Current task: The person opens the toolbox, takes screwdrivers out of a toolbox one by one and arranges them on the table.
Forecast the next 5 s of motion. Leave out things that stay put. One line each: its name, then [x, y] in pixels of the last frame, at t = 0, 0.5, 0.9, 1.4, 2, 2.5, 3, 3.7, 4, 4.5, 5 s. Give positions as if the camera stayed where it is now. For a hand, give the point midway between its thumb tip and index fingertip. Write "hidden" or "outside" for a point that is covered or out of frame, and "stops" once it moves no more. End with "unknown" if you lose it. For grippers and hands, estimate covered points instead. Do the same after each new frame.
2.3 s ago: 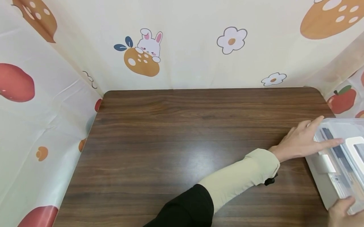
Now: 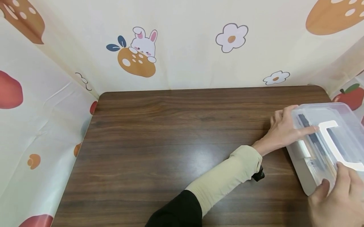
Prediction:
white plastic toolbox with clear lid: [330, 149] [320, 145] [312, 143] [299, 142] [280, 141] [271, 142] [259, 144] [246, 146] stops
left hand: [310, 116] [294, 112] [283, 110] [267, 109] [248, 110] [240, 110] [229, 111] [216, 113] stops
right hand: [337, 173] [321, 169] [309, 166] [290, 165] [270, 168] [258, 170] [243, 174] [226, 179] [227, 181] [273, 174] [278, 162]

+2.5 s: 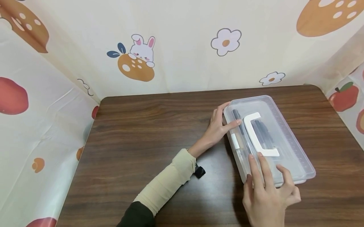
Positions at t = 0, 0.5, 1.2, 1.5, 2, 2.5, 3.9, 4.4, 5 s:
white plastic toolbox with clear lid: [266, 141] [254, 143] [242, 145] [241, 145] [240, 146] stops
left hand: [236, 111] [225, 112] [213, 114] [212, 114] [212, 113] [212, 114] [213, 144] [211, 144] [210, 144]
right hand: [253, 168] [239, 172] [223, 177] [223, 179] [266, 170] [273, 160] [271, 160] stops

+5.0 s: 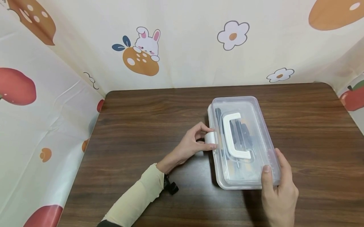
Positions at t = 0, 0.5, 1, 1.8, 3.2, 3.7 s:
left hand: [214, 141] [214, 142] [206, 143] [204, 147] [212, 142] [212, 143]
right hand: [274, 160] [274, 159] [274, 159] [274, 159] [238, 175] [229, 173]

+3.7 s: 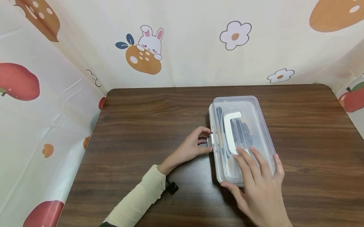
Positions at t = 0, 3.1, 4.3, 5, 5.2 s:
white plastic toolbox with clear lid: [242, 141] [273, 142] [252, 141] [242, 140] [239, 140]
left hand: [213, 141] [213, 142] [195, 139] [187, 138] [185, 138]

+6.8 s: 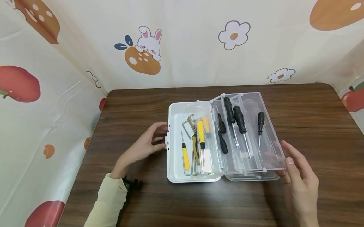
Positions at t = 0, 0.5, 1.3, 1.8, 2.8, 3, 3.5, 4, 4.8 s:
small black-handled screwdriver: [260, 127] [260, 127] [260, 127] [260, 131] [262, 131] [263, 131] [256, 121] [219, 112] [165, 109]
left hand: [166, 135] [180, 121] [257, 129] [262, 129] [265, 131] [266, 131] [257, 117] [218, 110] [165, 110]

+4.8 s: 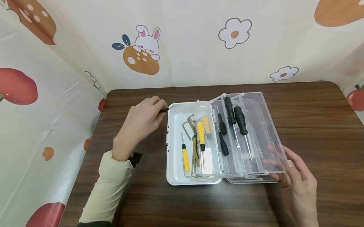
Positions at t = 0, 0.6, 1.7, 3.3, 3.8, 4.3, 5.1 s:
small black-handled screwdriver: [164, 110] [149, 124] [149, 127] [145, 130] [145, 130] [145, 130] hidden
small yellow-handled screwdriver: [185, 153] [185, 153] [185, 153] [187, 164] [187, 163] [188, 156] [170, 128]
left hand: [164, 111] [146, 126] [147, 128] [190, 165] [192, 165] [189, 155] [167, 129]

